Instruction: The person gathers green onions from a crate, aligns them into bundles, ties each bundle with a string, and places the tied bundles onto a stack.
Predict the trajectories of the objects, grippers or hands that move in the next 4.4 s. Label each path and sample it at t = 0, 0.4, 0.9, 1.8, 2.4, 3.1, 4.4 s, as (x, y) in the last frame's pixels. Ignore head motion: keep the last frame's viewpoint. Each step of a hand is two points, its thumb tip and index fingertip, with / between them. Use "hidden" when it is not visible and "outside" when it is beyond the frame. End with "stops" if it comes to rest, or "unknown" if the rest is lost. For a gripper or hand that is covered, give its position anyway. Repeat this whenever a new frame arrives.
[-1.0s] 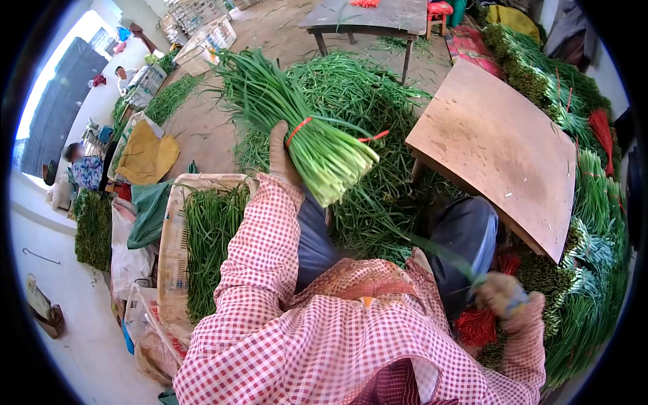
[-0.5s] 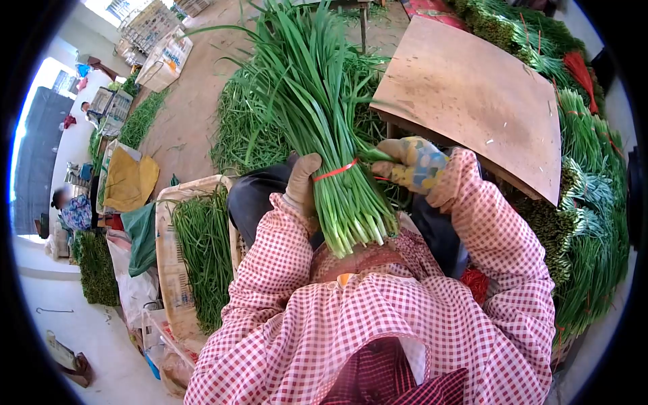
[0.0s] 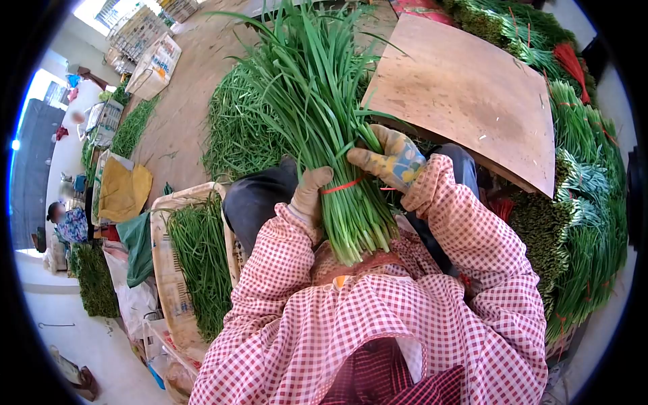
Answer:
green onion bundle tied with red string: (332, 152) (334, 159) (297, 146) (227, 129) (279, 123) (294, 132) (531, 164)
handful of loose green onion leaves: (400, 133) (426, 117) (455, 99) (402, 243) hidden hidden hidden
left hand: (332, 171)/(354, 154) (334, 174)/(355, 158) (297, 158)/(322, 151) (210, 122)/(235, 113) (271, 116)/(296, 110) (261, 122)/(282, 109) (523, 159)/(521, 142)
right hand: (349, 157)/(346, 139) (351, 147)/(341, 133) (441, 94)/(438, 97) (417, 253)/(404, 221) (329, 184)/(336, 186) (319, 185)/(320, 165) (488, 263)/(538, 216)

